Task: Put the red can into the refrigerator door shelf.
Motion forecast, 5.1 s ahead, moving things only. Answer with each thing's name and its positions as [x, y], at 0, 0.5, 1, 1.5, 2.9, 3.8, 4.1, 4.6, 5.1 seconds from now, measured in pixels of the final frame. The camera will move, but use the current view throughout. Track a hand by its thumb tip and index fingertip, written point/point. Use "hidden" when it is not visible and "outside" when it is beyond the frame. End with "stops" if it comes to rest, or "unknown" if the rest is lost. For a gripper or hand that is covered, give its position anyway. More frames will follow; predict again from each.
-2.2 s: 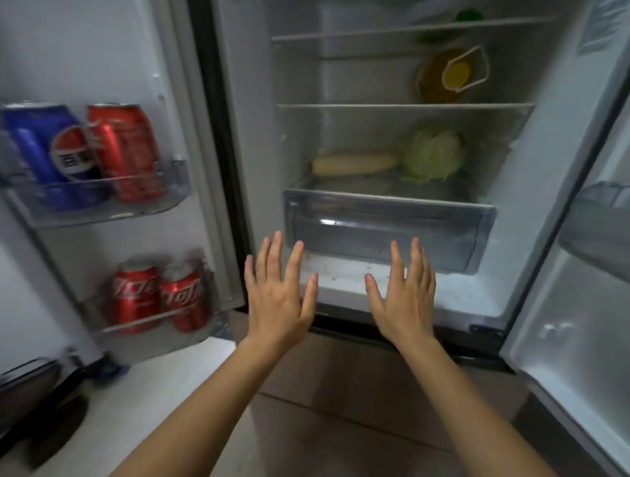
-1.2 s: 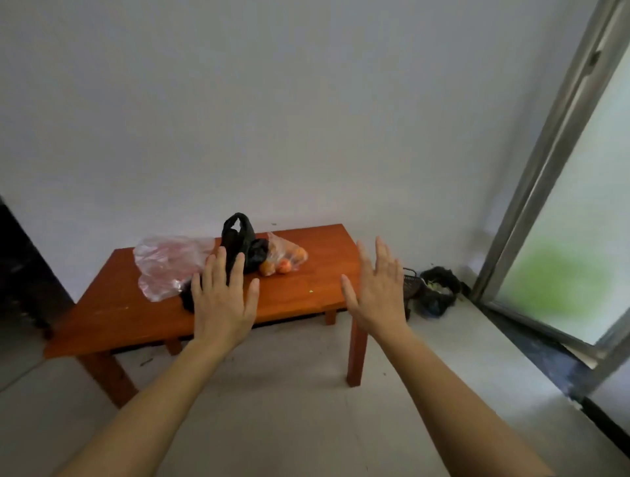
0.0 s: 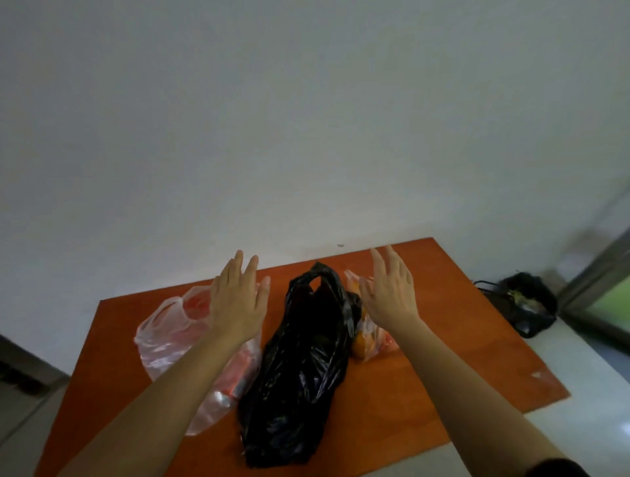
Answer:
red soda can: [234, 379] [234, 379] [242, 375] [231, 353] hidden hidden hidden hidden hidden
large pink plastic bag: [192, 349] [206, 344] [228, 377] [228, 372] hidden hidden hidden hidden hidden
left hand: [266, 276]/[254, 257] [227, 340]/[217, 320] [252, 394]/[219, 358] [242, 371]/[223, 350] unknown
right hand: [364, 275]/[376, 251] [255, 281]/[239, 264] [242, 350]/[243, 350] [258, 334]/[259, 342] unknown

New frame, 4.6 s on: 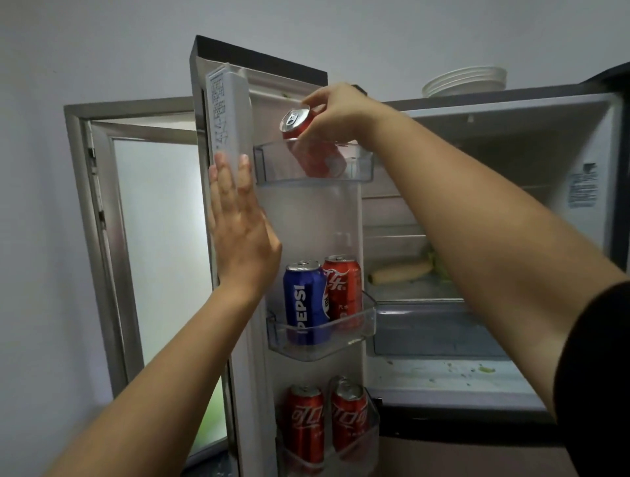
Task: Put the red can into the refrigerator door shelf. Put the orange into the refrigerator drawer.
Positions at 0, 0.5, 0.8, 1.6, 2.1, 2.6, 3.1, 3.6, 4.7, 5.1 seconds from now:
red soda can: [313, 143] [308, 162] [312, 158] [312, 158] hidden hidden hidden hidden hidden hidden
clear refrigerator drawer: [428, 331] [428, 331] [428, 331] [428, 331] [428, 331] [445, 325] [459, 342] [478, 362] hidden hidden
left hand: [257, 210]/[237, 156] [257, 215]/[238, 158] [260, 213]/[239, 158] [457, 373]/[441, 329] [449, 318]/[434, 295] [432, 311]/[419, 298] [436, 323]/[427, 313] [449, 343]/[440, 328] unknown
right hand: [295, 147]/[295, 112] [285, 154]/[277, 157] [322, 123]/[328, 150] [508, 358]/[516, 326] [498, 322]/[501, 294] [464, 334]/[465, 300] [485, 340]/[485, 310] [506, 358]/[506, 326] outside unknown

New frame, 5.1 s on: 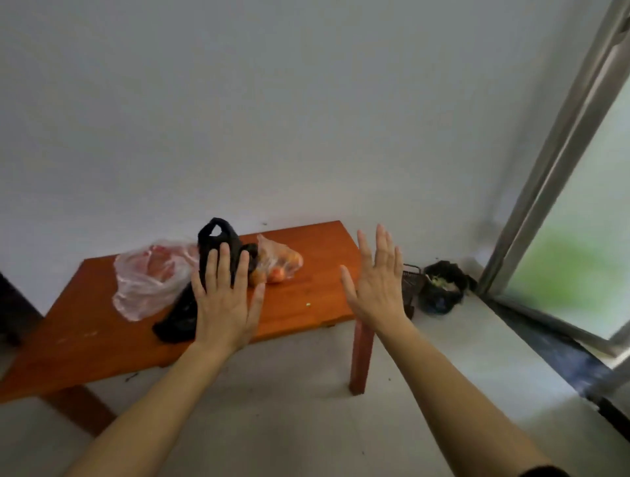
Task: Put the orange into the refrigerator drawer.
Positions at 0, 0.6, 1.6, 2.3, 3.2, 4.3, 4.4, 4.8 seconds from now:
small clear plastic bag: [277, 261] [277, 261] [272, 258] [274, 260] [271, 245] hidden hidden hidden
orange: hidden [259, 279] [259, 279] [258, 279] [253, 242] [423, 198] [489, 228] outside
orange: hidden [276, 274] [276, 274] [276, 273] [282, 232] [491, 244] [603, 308] hidden
left hand: [261, 285]/[242, 253] [251, 214]/[245, 205] [232, 261]/[227, 256] [259, 263]/[256, 265] [261, 243]/[254, 233] [425, 221]/[444, 176] [494, 261]/[520, 200] outside
right hand: [343, 268]/[363, 232] [287, 207]/[297, 190] [275, 259]/[277, 260] [285, 269]/[282, 258] [273, 233]/[286, 223] [461, 247]/[543, 230] [551, 301]/outside unknown

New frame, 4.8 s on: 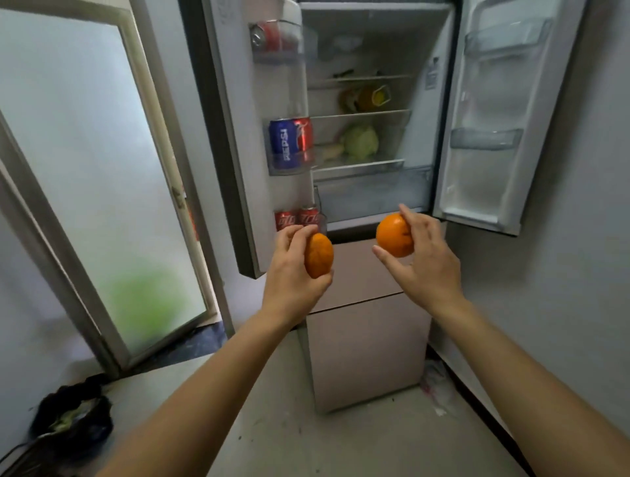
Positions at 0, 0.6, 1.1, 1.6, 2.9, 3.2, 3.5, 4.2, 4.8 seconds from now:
orange: [317, 255] [365, 163] [365, 149] [353, 176] [353, 196] stops
orange: [396, 234] [407, 164] [399, 142] [372, 172] [366, 192] stops
left hand: [337, 272]/[315, 225] [373, 175]/[362, 150] [375, 155]/[358, 144] [358, 183]/[348, 174] [353, 149]/[339, 139] [353, 160]/[337, 148] [331, 203]/[310, 187] outside unknown
right hand: [376, 251]/[403, 207] [395, 173]/[412, 147] [389, 146]/[402, 131] [370, 176]/[371, 171] [366, 144]/[369, 129] [362, 151]/[366, 132] [336, 184]/[342, 156] outside outside

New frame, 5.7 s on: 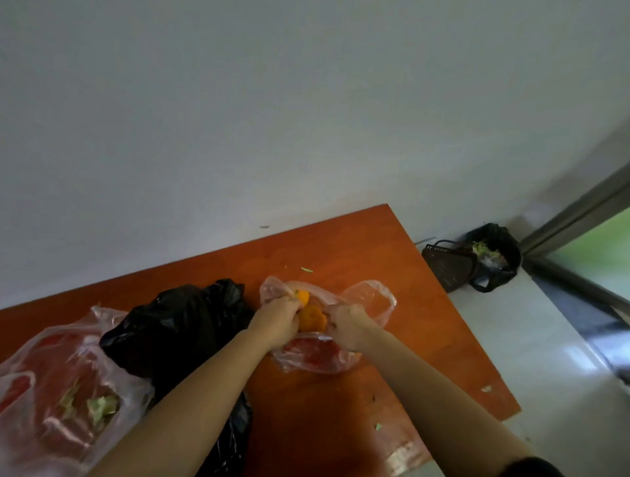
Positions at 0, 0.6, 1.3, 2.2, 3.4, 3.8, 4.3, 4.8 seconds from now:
orange: hidden [282, 319] [293, 279] hidden hidden hidden hidden hidden
orange: [312, 318] [309, 319] [348, 288] hidden hidden hidden hidden hidden
left hand: [296, 312]/[302, 311] [291, 333]/[279, 301] [309, 295]/[288, 253] unknown
right hand: [339, 325]/[332, 328] [314, 339]/[310, 299] [341, 303]/[356, 261] unknown

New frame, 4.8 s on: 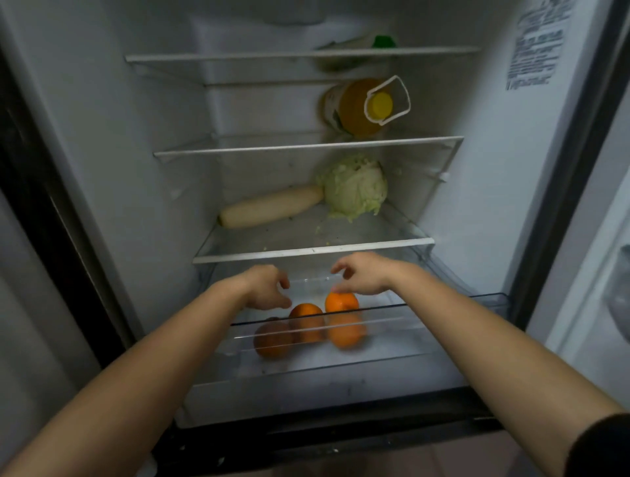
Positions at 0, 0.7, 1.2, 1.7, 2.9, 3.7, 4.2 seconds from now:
left hand: [289, 302]/[286, 286] [271, 253]/[243, 219] outside unknown
right hand: [331, 289]/[333, 270] [368, 247]/[386, 201] outside/[216, 422] unknown

